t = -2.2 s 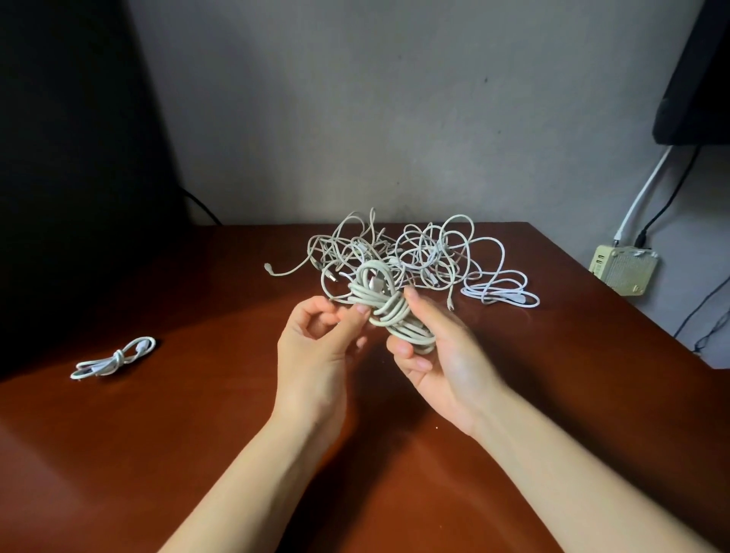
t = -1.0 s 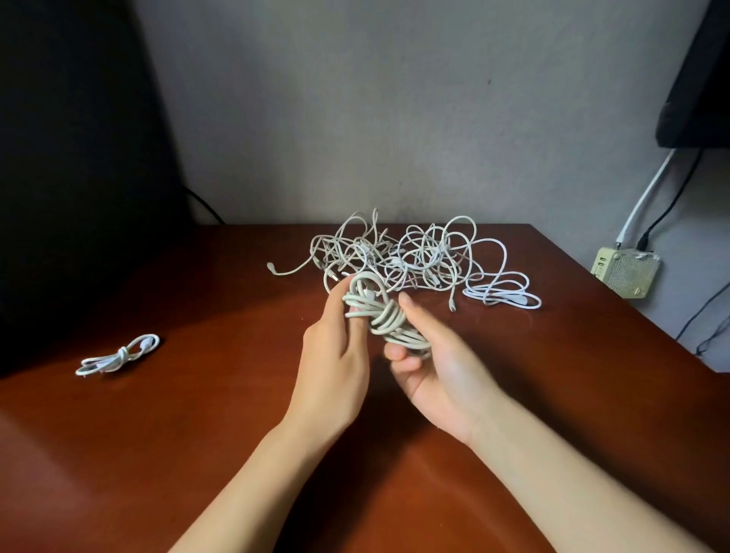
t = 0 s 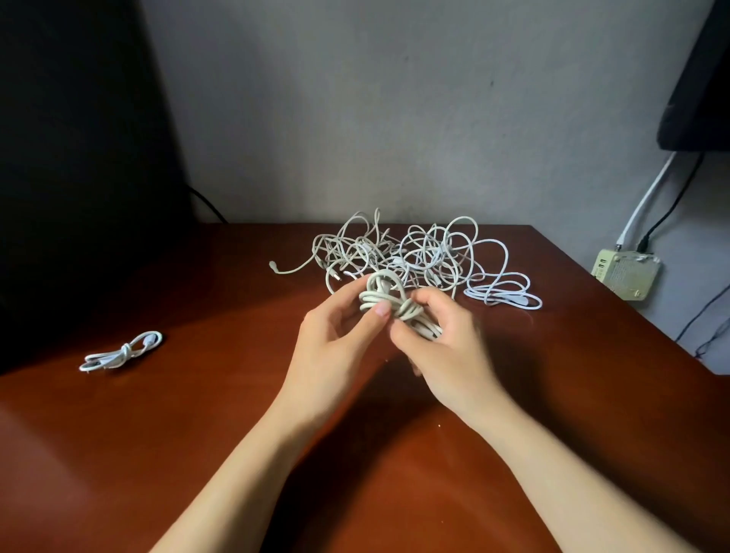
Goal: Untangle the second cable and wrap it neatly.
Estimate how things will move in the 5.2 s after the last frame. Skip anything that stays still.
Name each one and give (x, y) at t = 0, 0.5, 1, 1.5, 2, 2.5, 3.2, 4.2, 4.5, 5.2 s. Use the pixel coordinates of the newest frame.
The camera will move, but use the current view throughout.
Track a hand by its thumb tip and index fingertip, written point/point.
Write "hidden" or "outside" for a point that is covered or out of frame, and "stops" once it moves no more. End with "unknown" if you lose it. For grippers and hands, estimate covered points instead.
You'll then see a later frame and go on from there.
thick off-white coiled cable: (398, 304) (394, 324) (397, 319) (391, 334) (391, 328) (400, 314) (374, 301) (370, 307) (366, 307) (365, 316)
left hand: (390, 307)/(404, 293) (379, 284)/(394, 297) (371, 306)/(387, 292) (357, 314)/(363, 298) (368, 300)/(364, 300) (386, 321)/(372, 293) (381, 308)/(363, 281) (356, 310)/(375, 310) (356, 304)/(374, 305) (355, 310)/(380, 319)
right hand: (384, 324)/(393, 316) (371, 335)/(389, 310) (385, 323)/(401, 300) (375, 348)/(388, 328) (376, 340)/(391, 320) (386, 325)/(400, 306) (383, 329)/(381, 311) (366, 337)/(377, 284) (361, 341)/(371, 286) (361, 351)/(371, 293)

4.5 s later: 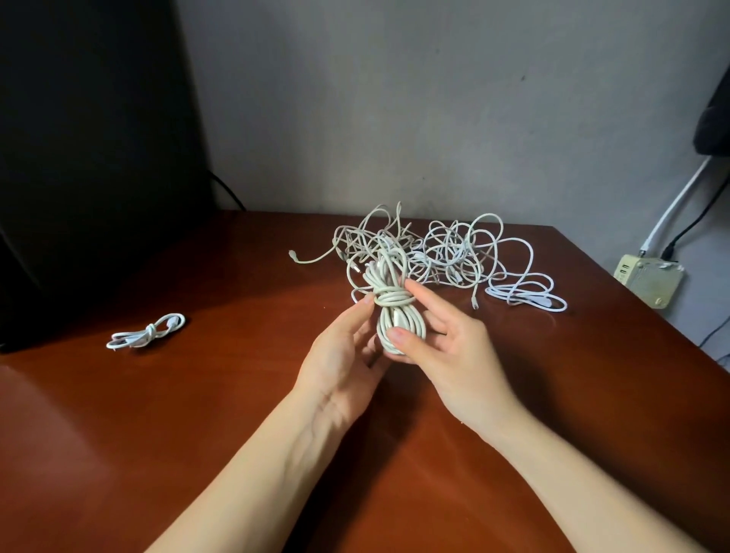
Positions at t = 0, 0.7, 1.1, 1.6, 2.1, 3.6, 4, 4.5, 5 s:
thick off-white coiled cable: (394, 300) (391, 308) (393, 308) (391, 317) (393, 322) (401, 347) (400, 337) (414, 311) (422, 317)
left hand: (382, 296)/(401, 298) (380, 303)/(407, 313) (377, 299)/(389, 299) (396, 278)/(398, 313) (370, 283)/(382, 300) (393, 295)/(407, 314) (395, 288)/(415, 304) (407, 288)/(422, 307) (421, 294)/(423, 263)
right hand: (387, 334)/(400, 279) (385, 343)/(397, 286) (384, 342)/(389, 303) (399, 329)/(398, 282) (389, 336)/(389, 287) (410, 309)/(430, 346) (410, 303)/(377, 319) (418, 292)/(408, 322) (426, 280)/(414, 324)

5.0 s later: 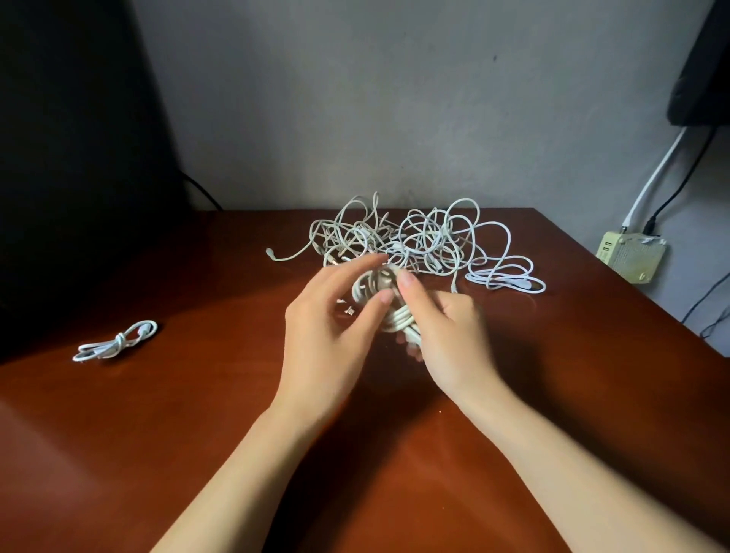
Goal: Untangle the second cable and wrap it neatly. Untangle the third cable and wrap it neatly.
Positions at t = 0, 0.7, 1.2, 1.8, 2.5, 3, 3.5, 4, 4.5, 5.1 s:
thick off-white coiled cable: (390, 308) (387, 336) (392, 337) (323, 330) (177, 323) stops
small tied white cable: (116, 342) (116, 342) (116, 342) (116, 342) (107, 315) (110, 314) stops
bright white charging cable: hidden hidden hidden (354, 268) (354, 268) (354, 268) (354, 268) (351, 278) (415, 291) (346, 354)
left hand: (389, 285)/(389, 253) (375, 317)/(367, 308) (368, 309)/(358, 308) (272, 305)/(270, 267) (111, 323)/(106, 314) (123, 316)/(126, 291) (323, 313)/(323, 282) (352, 306)/(357, 299) (415, 330)/(431, 322) (356, 289)/(362, 286)
right hand: (394, 269)/(387, 315) (382, 294)/(386, 347) (376, 296)/(408, 344) (292, 341)/(310, 340) (131, 309)/(181, 305) (135, 306)/(189, 324) (325, 328)/(333, 341) (385, 317)/(376, 319) (405, 278)/(401, 266) (361, 344)/(357, 359)

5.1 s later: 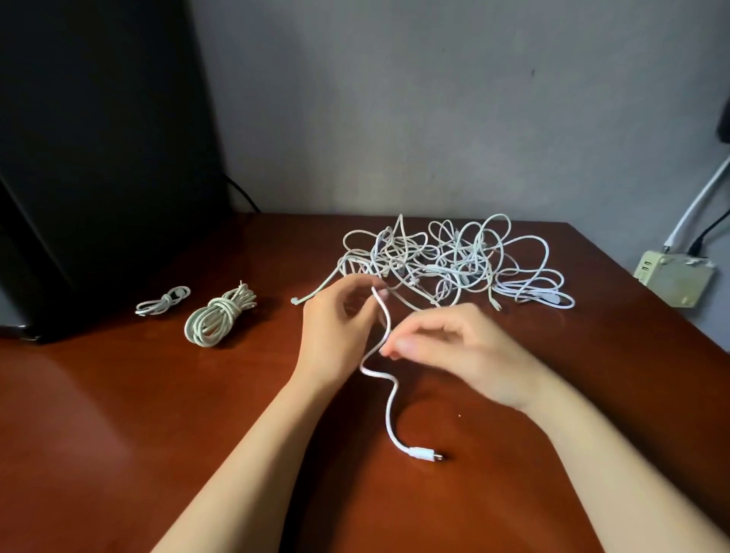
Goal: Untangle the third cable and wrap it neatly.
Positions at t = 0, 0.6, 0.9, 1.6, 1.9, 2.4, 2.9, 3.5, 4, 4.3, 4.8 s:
bright white charging cable: (371, 353) (425, 333) (456, 304) (445, 293) (452, 347) (435, 337) (452, 272) (427, 310) (481, 262) (452, 286) (421, 303)
tangled pile of white cables: (446, 260) (442, 267) (436, 268) (441, 260) (444, 264) (437, 269) (434, 277) (448, 271) (434, 281) (441, 277) (453, 270)
left hand: (384, 291)/(390, 288) (402, 313)/(412, 297) (365, 294)/(369, 271) (379, 265)/(379, 244) (443, 325)/(466, 310) (399, 305)/(405, 297) (358, 262)/(360, 257) (406, 297)/(415, 282) (376, 276)/(386, 259) (390, 288)/(400, 272) (398, 307)/(398, 246)
right hand: (388, 342)/(383, 356) (406, 302)/(408, 323) (464, 266)/(441, 280) (435, 268)/(418, 292) (436, 273)/(415, 294) (417, 300)/(395, 317) (476, 258)/(458, 281) (424, 292)/(417, 308) (514, 249)/(483, 283) (476, 277)/(464, 263) (411, 304)/(428, 310)

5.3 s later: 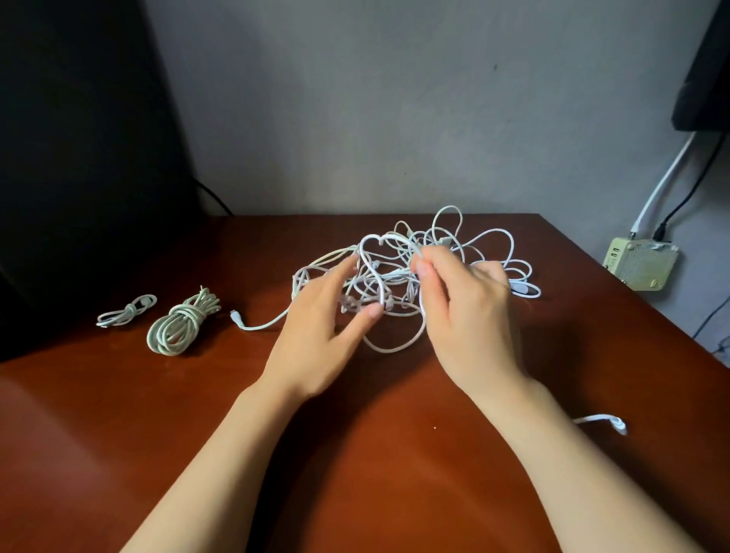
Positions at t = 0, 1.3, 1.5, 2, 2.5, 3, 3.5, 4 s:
bright white charging cable: (405, 249) (432, 269) (432, 267) (433, 261) (416, 261) (381, 287) (395, 296) (389, 343)
tangled pile of white cables: (405, 274) (388, 255) (388, 248) (395, 250) stops
left hand: (387, 305)/(363, 248) (362, 281)/(372, 269) (356, 267)/(365, 256) (364, 283)/(380, 275) (397, 285)/(379, 312) (325, 270)/(345, 277) (385, 292)/(413, 295) (372, 261)/(335, 294)
right hand: (429, 257)/(416, 265) (455, 245)/(436, 255) (454, 245)/(436, 256) (458, 246)/(436, 258) (445, 253)/(435, 278) (406, 285)/(423, 324) (409, 277)/(419, 314) (398, 286)/(404, 309)

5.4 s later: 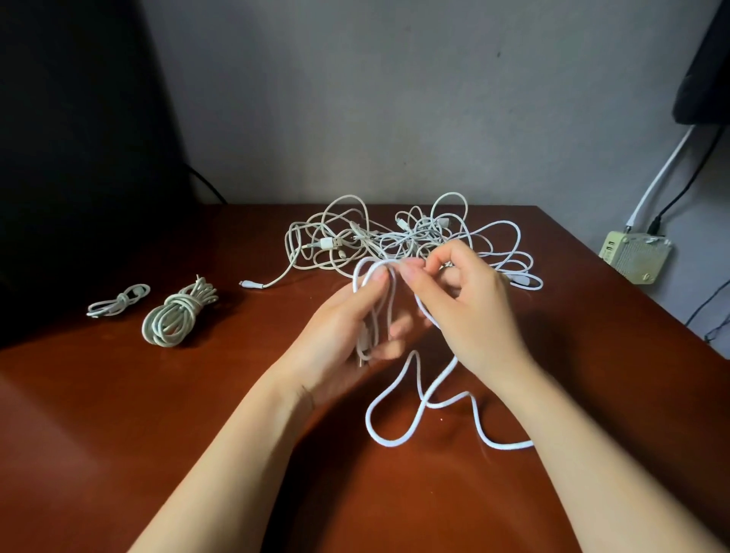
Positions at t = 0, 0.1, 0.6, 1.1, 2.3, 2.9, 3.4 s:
bright white charging cable: (394, 319) (381, 303) (338, 302) (328, 305) (319, 331) (367, 306) (399, 321)
left hand: (394, 270)/(431, 272) (370, 254)/(408, 254) (312, 237)/(334, 237) (269, 251)/(287, 251) (279, 258)/(295, 267) (348, 266)/(365, 277) (400, 260)/(425, 333)
right hand: (399, 265)/(426, 280) (404, 270)/(422, 271) (343, 371)/(344, 342) (325, 381)/(373, 368) (315, 387)/(333, 365) (364, 303)/(349, 283) (390, 267)/(384, 266)

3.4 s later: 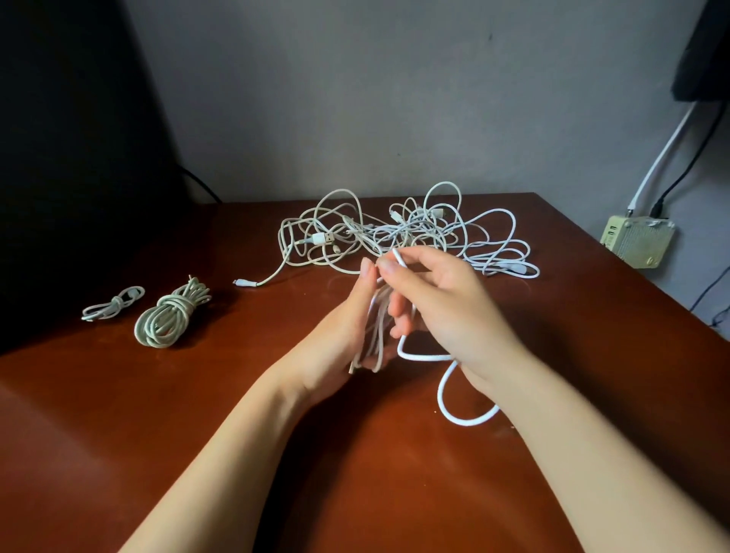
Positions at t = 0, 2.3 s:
bright white charging cable: (388, 314) (406, 279)
left hand: (386, 253)/(412, 325) (387, 293)/(405, 282)
right hand: (377, 260)/(372, 259) (437, 224)/(444, 256)

